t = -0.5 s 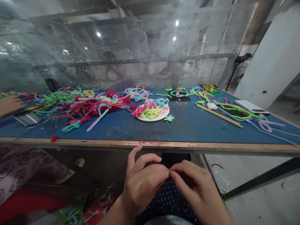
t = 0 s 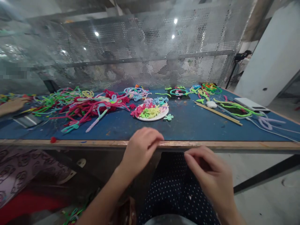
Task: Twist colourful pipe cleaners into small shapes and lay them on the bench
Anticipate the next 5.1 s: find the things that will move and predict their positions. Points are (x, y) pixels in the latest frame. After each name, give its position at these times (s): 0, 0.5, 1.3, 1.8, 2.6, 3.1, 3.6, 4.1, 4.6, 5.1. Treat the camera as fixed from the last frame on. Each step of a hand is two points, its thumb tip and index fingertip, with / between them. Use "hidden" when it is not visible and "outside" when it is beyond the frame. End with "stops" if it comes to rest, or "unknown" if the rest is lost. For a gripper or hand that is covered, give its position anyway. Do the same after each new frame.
mint green pipe cleaner flower: (169, 117) (174, 116) (182, 133) (184, 137) (183, 138) (186, 140) (187, 149) (184, 146) (183, 144) (180, 148)
left hand: (159, 139)/(164, 140) (170, 119)/(172, 120) (179, 134)/(177, 133) (182, 138)/(180, 139) (176, 145)/(180, 144) (178, 148)/(184, 147) (174, 143)/(180, 144) (181, 151)/(181, 149) (180, 152)/(182, 149) (179, 148)/(178, 151)
right hand: (187, 156)/(184, 160) (195, 141)/(191, 142) (194, 139)/(188, 136) (196, 142)/(194, 139) (188, 149)/(185, 141) (187, 150)/(185, 138) (189, 157)/(183, 152) (183, 159)/(180, 151) (186, 155)/(183, 151) (188, 149)/(187, 156)

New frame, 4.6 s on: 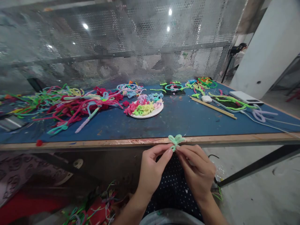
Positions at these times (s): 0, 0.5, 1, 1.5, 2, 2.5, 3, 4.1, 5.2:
mint green pipe cleaner flower: (176, 142) (173, 146) (171, 143) (172, 145) (173, 150) (174, 151) (171, 146) (176, 154) (175, 156)
left hand: (172, 150)/(175, 146) (172, 146)/(172, 149) (170, 144)/(170, 146) (171, 147)/(172, 148) (171, 151)/(172, 147) (171, 153)/(171, 148) (172, 148)/(173, 146) (169, 158)/(177, 152) (171, 151)/(170, 152)
right hand: (180, 152)/(175, 149) (181, 147)/(180, 153) (180, 149)/(182, 147) (182, 152)/(180, 149) (181, 156)/(178, 153) (176, 161)/(171, 157) (183, 147)/(179, 150) (177, 155)/(175, 147) (211, 135)/(213, 135)

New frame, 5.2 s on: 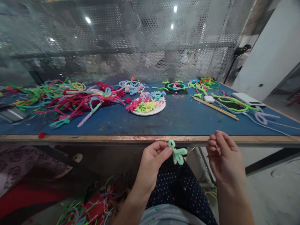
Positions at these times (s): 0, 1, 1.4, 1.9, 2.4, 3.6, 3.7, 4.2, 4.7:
mint green pipe cleaner flower: (177, 153) (179, 165) (177, 168) (178, 174) (176, 170) (170, 154) (172, 155) (191, 127) (183, 131)
left hand: (173, 147)/(172, 149) (179, 159)/(176, 160) (177, 162)/(175, 163) (177, 167)/(175, 166) (180, 158)/(179, 156) (164, 146)/(161, 145) (162, 146)/(163, 144) (152, 145)/(157, 150) (157, 132)/(160, 132)
right hand: (214, 134)/(215, 134) (179, 157)/(182, 140) (181, 163)/(183, 141) (181, 165)/(177, 151) (182, 163)/(176, 158) (174, 165)/(177, 161) (174, 167)/(176, 162) (197, 134)/(194, 135) (189, 134)/(187, 139)

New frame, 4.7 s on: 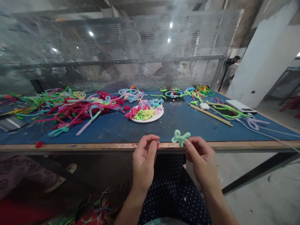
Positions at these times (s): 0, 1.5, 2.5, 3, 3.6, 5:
mint green pipe cleaner flower: (180, 138) (151, 142) (167, 148) (169, 172) (179, 172) (181, 174)
left hand: (156, 140)/(159, 139) (156, 145)/(159, 140) (164, 144)/(163, 143) (166, 160)/(166, 165) (172, 165)/(173, 166) (173, 169)/(175, 169)
right hand: (186, 141)/(185, 146) (197, 154)/(188, 151) (197, 179)/(183, 171) (182, 158)/(177, 154) (178, 144)/(176, 149) (178, 151)/(175, 158)

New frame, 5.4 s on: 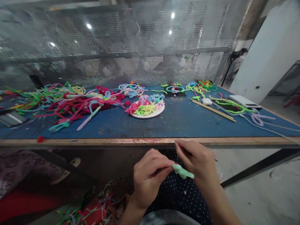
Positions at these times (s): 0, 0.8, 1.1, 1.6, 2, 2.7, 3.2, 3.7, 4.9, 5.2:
mint green pipe cleaner flower: (182, 171) (182, 170) (180, 167) (181, 167) (179, 170) (176, 153) (184, 132) (183, 137) (177, 100) (178, 96)
left hand: (174, 168)/(176, 166) (174, 166)/(175, 165) (171, 162)/(173, 163) (173, 160)/(178, 152) (173, 157)/(175, 159) (163, 150)/(167, 151) (155, 144)/(157, 151) (162, 148)/(173, 153) (163, 134)/(167, 135) (179, 149)/(178, 148)
right hand: (178, 145)/(173, 148) (176, 147)/(172, 153) (176, 150)/(172, 156) (177, 154)/(167, 151) (177, 156)/(165, 153) (182, 157)/(179, 161) (190, 137)/(188, 140) (186, 141)/(182, 144) (179, 101)/(180, 102) (175, 92)/(176, 96)

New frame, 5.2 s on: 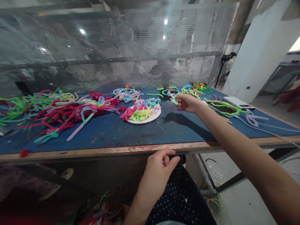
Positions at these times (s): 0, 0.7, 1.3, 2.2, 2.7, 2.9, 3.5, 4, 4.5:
mint green pipe cleaner flower: (174, 100) (171, 118) (170, 114) (172, 106) (175, 111) (175, 112) (176, 110) (177, 112) (173, 115)
left hand: (178, 156)/(177, 156) (182, 165)/(187, 173) (171, 156)/(183, 171) (187, 120)/(182, 128) (175, 129)/(167, 127) (176, 124)/(170, 128) (176, 122)/(175, 126) (179, 125)/(170, 128) (179, 128)/(171, 130)
right hand: (171, 96)/(173, 101) (180, 111)/(184, 114) (171, 113)/(173, 116) (171, 101)/(173, 100) (172, 105)/(174, 107) (172, 106)/(174, 107) (173, 104)/(175, 106) (177, 107)/(179, 108) (177, 105)/(177, 107)

